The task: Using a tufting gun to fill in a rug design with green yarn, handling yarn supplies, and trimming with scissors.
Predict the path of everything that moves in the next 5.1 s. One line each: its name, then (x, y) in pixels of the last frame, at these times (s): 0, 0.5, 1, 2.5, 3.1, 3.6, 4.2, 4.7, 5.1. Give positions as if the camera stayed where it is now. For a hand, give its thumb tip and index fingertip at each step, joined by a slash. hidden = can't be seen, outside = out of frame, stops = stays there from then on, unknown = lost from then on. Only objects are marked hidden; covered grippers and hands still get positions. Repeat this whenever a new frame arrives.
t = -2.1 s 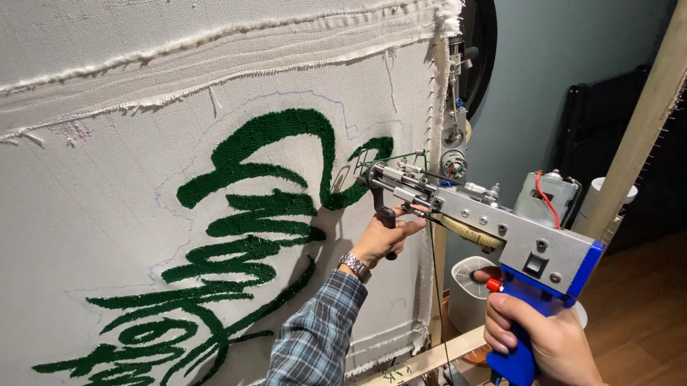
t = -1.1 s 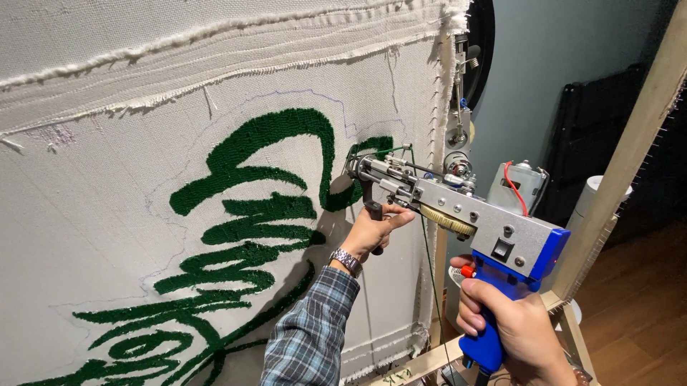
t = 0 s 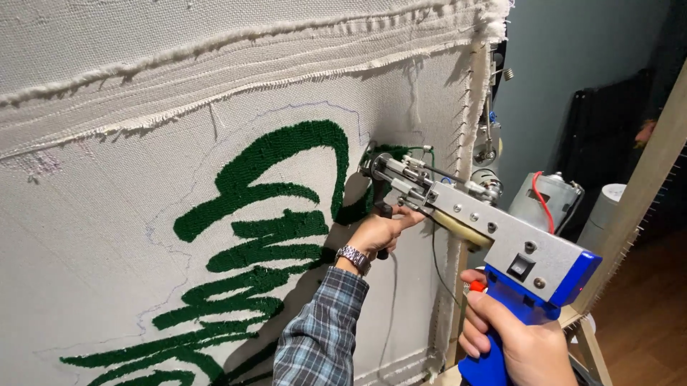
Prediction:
blue and silver tufting gun: (499, 236) (579, 255) (643, 277) (461, 346) outside outside outside outside outside
left hand: (422, 217)/(414, 223) (472, 239)/(478, 242) (500, 267)/(508, 261) outside outside outside outside outside outside
right hand: (470, 292)/(458, 277) (560, 327)/(591, 369) (643, 338)/(644, 379) (519, 315)/(494, 346) (397, 365)/outside outside outside outside outside

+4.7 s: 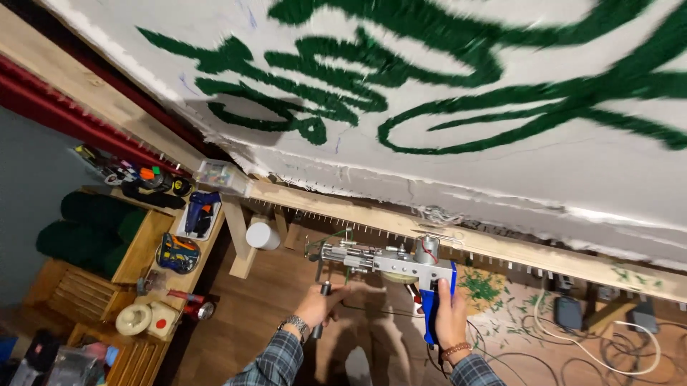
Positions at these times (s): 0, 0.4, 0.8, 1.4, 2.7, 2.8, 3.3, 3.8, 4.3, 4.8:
blue and silver tufting gun: (399, 267) (371, 230) (369, 219) (363, 213) (360, 208) (361, 207) stops
left hand: (351, 288)/(351, 292) (331, 240)/(324, 253) (327, 227)/(328, 235) (326, 220)/(335, 236) (331, 238)/(326, 243) (347, 234)/(339, 231) (349, 277)/(349, 287) (393, 262)/(391, 261) (394, 250)/(412, 275) (392, 310)/(392, 316)
right hand: (443, 280)/(439, 305) (401, 242)/(388, 265) (396, 232)/(395, 246) (380, 227)/(406, 231) (372, 228)/(393, 226) (372, 229)/(393, 226) (400, 251)/(409, 249) (430, 295)/(430, 297) (404, 288)/(403, 284) outside

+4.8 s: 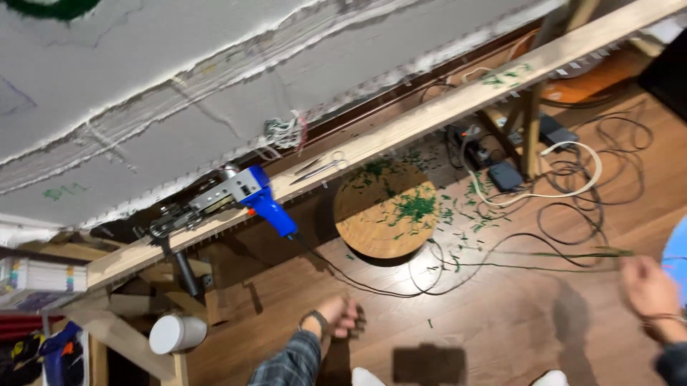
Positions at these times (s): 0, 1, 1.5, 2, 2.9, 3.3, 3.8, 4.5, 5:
green yarn ball: hidden outside outside outside (300, 385) outside outside outside outside
left hand: (351, 297)/(357, 304) (600, 283)/(603, 289) (616, 258)/(609, 262) outside outside/(324, 338) outside/(103, 376) outside outside outside
right hand: (622, 259)/(622, 264) outside outside outside outside outside outside outside outside

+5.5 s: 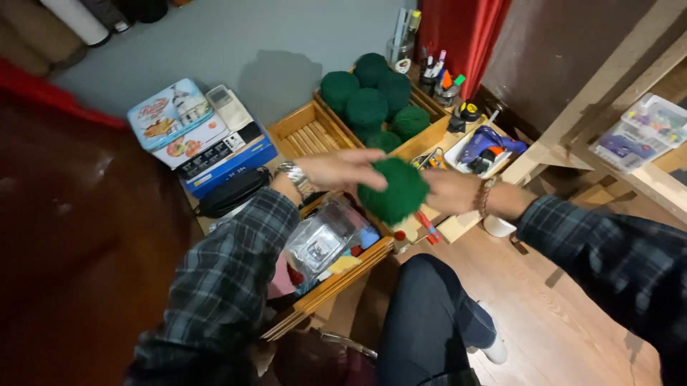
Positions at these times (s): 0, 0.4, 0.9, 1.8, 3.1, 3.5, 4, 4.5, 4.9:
green yarn ball: (392, 190) (372, 136) (377, 195) (418, 162) (434, 171) (429, 175) (414, 186) (394, 132) (398, 136)
left hand: (388, 178)/(382, 154) (365, 133)/(352, 127) (383, 206)/(368, 167) (435, 181)/(391, 156) (442, 200)/(400, 164) (439, 200)/(399, 163) (424, 208)/(396, 176) (403, 145)/(381, 123) (399, 139)/(380, 117)
right hand: (406, 195)/(403, 195) (396, 189)/(392, 206) (401, 174)/(406, 179) (450, 180)/(447, 163) (461, 205)/(453, 193) (455, 199)/(451, 196) (440, 203)/(444, 213) (467, 194)/(468, 198) (573, 200)/(564, 209)

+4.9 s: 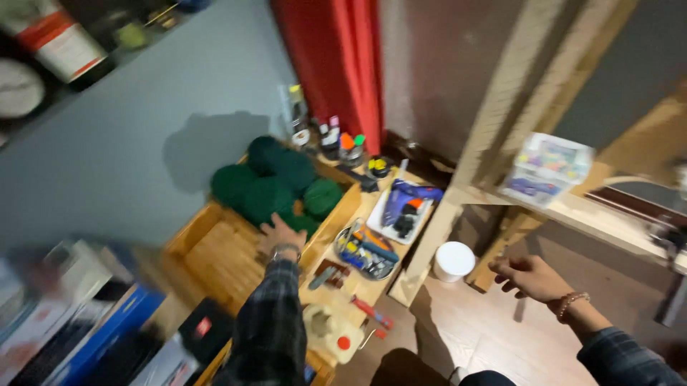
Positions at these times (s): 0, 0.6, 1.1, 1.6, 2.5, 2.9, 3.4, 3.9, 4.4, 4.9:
left hand: (303, 230)/(275, 212) (679, 324)/(671, 311) outside outside unknown
right hand: (493, 265)/(490, 273) outside outside outside unknown

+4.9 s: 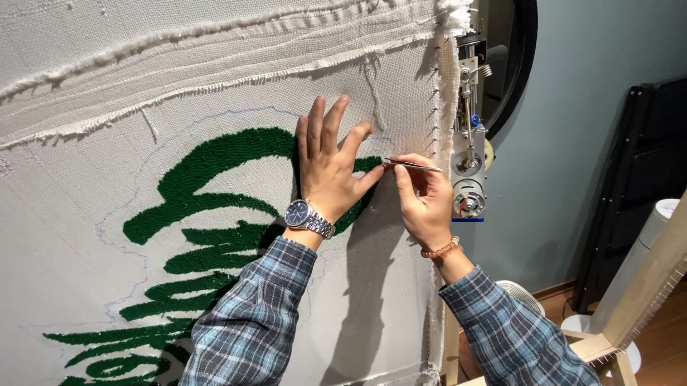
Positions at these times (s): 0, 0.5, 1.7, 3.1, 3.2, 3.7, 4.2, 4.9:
metal tweezers: (412, 165) (397, 167) (408, 161) (396, 168) (403, 167) (408, 168) (419, 191) (404, 180)
left hand: (382, 166)/(369, 129) (374, 169)/(369, 129) (375, 170)/(367, 130) (373, 176)/(365, 130) (374, 179)/(366, 130) (366, 191)/(366, 132) (363, 196)/(368, 133) (381, 168)/(378, 147)
right hand: (400, 166)/(400, 156) (384, 167)/(382, 158) (392, 160)/(389, 155) (382, 166)/(381, 158) (388, 166)/(386, 159) (394, 169)/(393, 162) (403, 189)/(404, 181) (385, 172)/(388, 167)

